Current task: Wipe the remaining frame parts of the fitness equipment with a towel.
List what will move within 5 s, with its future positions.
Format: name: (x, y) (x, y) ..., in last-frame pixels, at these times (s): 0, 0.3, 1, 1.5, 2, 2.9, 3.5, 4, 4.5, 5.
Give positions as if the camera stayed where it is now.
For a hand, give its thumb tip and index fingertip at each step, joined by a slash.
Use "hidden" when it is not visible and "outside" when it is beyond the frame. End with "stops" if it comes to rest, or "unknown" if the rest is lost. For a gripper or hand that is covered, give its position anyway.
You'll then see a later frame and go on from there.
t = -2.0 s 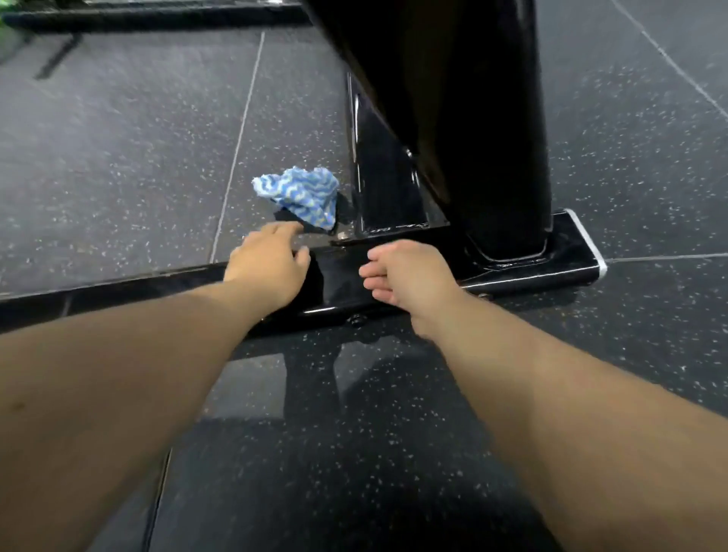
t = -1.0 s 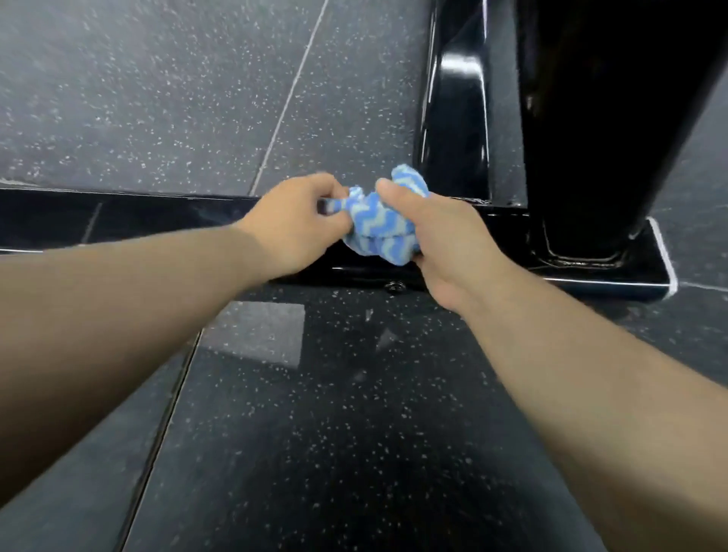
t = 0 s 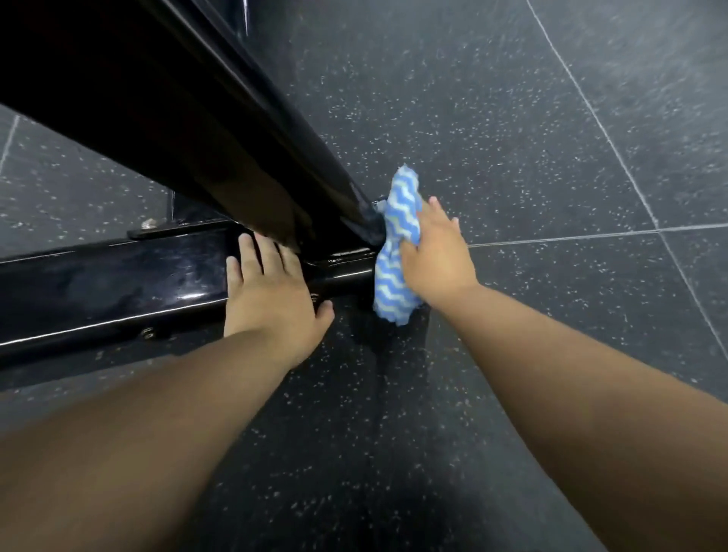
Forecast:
blue and white zigzag towel: (397, 245) (398, 254) (421, 205) (416, 227) (396, 167) hidden hidden hidden hidden hidden
left hand: (328, 292)/(276, 232) (327, 287)/(278, 232) (323, 300)/(272, 260) (330, 293)/(280, 247) (320, 247)/(311, 247) unknown
right hand: (408, 236)/(401, 196) (426, 247)/(399, 216) (421, 195)/(409, 202) (435, 222)/(429, 226) (392, 179)/(397, 183) unknown

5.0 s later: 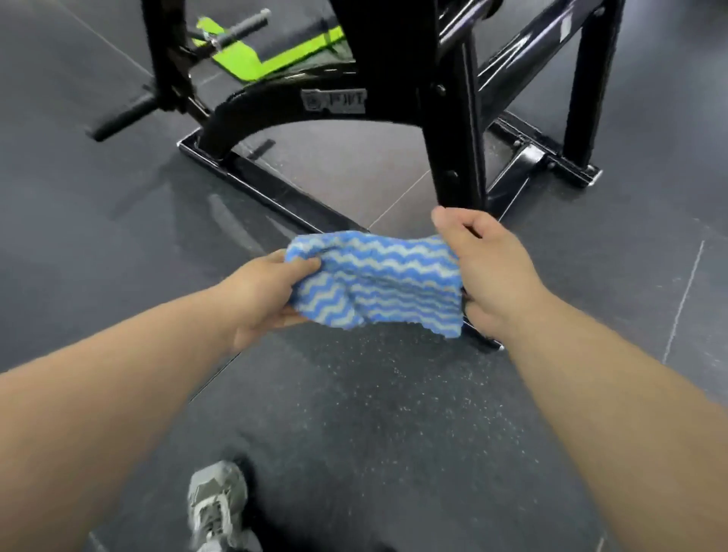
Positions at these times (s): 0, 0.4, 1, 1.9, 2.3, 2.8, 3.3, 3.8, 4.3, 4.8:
blue and white zigzag towel: (378, 280) (45, 278) outside outside outside outside outside outside outside outside
left hand: (320, 260)/(328, 260) outside outside outside outside outside outside outside outside outside
right hand: (424, 214)/(428, 213) (121, 261)/(123, 232) outside outside outside outside outside outside outside outside

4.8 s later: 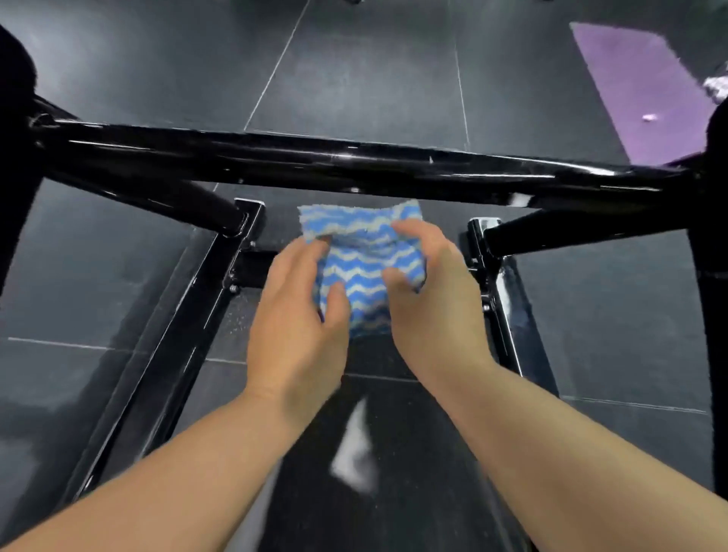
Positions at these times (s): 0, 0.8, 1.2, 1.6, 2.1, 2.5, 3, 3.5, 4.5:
blue and white zigzag towel: (363, 262) (407, 169) (408, 157) (397, 145) (461, 168) (516, 167) (607, 165) (623, 154) (606, 145)
left hand: (332, 281)/(327, 236) (331, 123)/(324, 142) (330, 123)/(328, 140) (332, 120)/(329, 137) (426, 133)/(421, 147) (446, 136)/(441, 153) stops
right hand: (394, 267)/(392, 209) (433, 141)/(428, 169) (433, 139)/(435, 161) (414, 128)/(413, 152) (493, 146)/(488, 162) (547, 156)/(536, 164) (628, 152)/(617, 167) (635, 145)/(635, 166) (592, 152)/(599, 151)

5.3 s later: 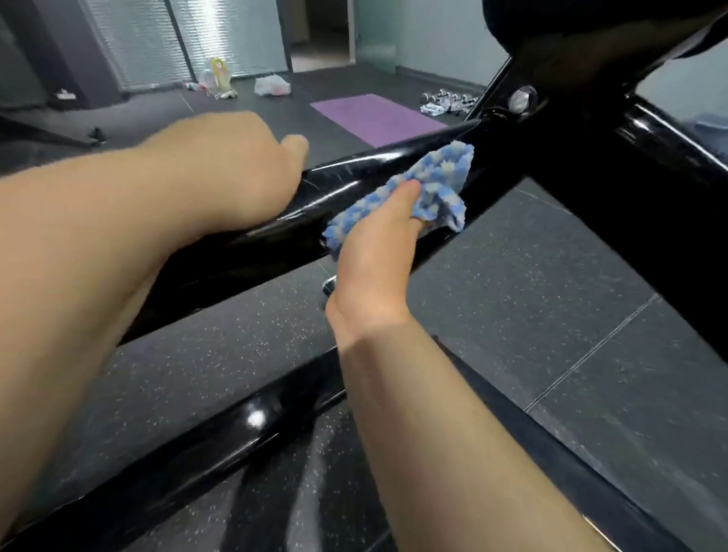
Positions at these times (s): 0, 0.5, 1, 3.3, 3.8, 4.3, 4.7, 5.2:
blue and white zigzag towel: (412, 193) (407, 187) (401, 179) hidden hidden (286, 197) (224, 208) (322, 186)

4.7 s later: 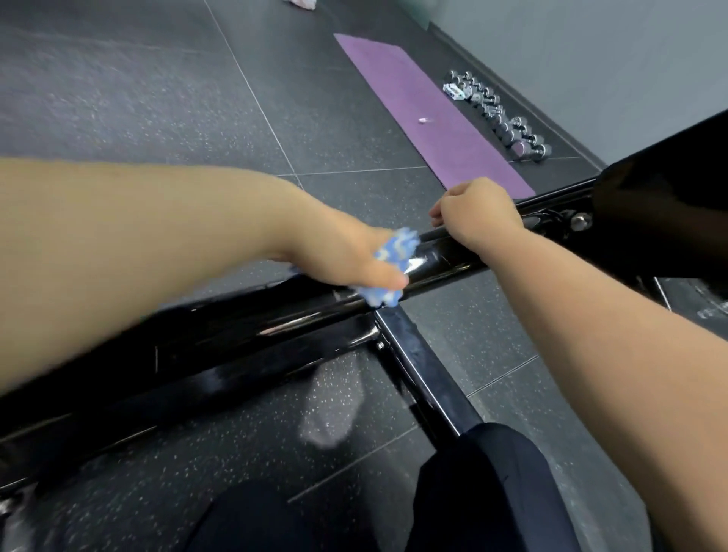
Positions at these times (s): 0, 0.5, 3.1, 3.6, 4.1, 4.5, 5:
blue and white zigzag towel: (390, 264) (452, 263) hidden hidden (395, 333) (282, 299) (135, 348)
left hand: (402, 278)/(382, 293) (413, 294)/(463, 270) (347, 288)/(341, 254) (349, 287)/(342, 254) (265, 238)/(291, 228) (25, 281)/(61, 286) outside
right hand: (451, 211)/(431, 217) (517, 230)/(493, 210) unknown

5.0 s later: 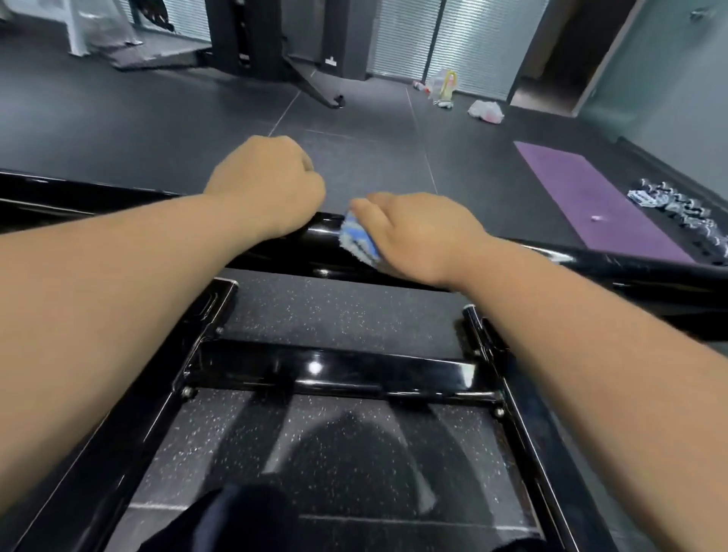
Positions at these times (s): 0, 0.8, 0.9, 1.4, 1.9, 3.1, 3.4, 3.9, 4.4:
blue and white zigzag towel: (362, 240) (326, 228) (341, 242) (407, 261) (432, 275) (383, 238) (448, 243) (425, 254) (358, 276)
left hand: (298, 184)/(301, 198) (235, 184)/(239, 206) (233, 189)/(239, 208) (269, 212)/(250, 233) (260, 207)/(256, 229) (232, 184)/(247, 200) (257, 183)/(254, 211) (255, 188)/(258, 200) (248, 217)/(260, 189)
right hand: (367, 212)/(378, 229) (328, 200)/(345, 223) (332, 204)/(344, 230) (364, 217)/(370, 249) (372, 246)/(371, 268) (334, 272)/(322, 199) (394, 285)/(405, 210) (404, 281)/(414, 254) (374, 294)/(360, 281)

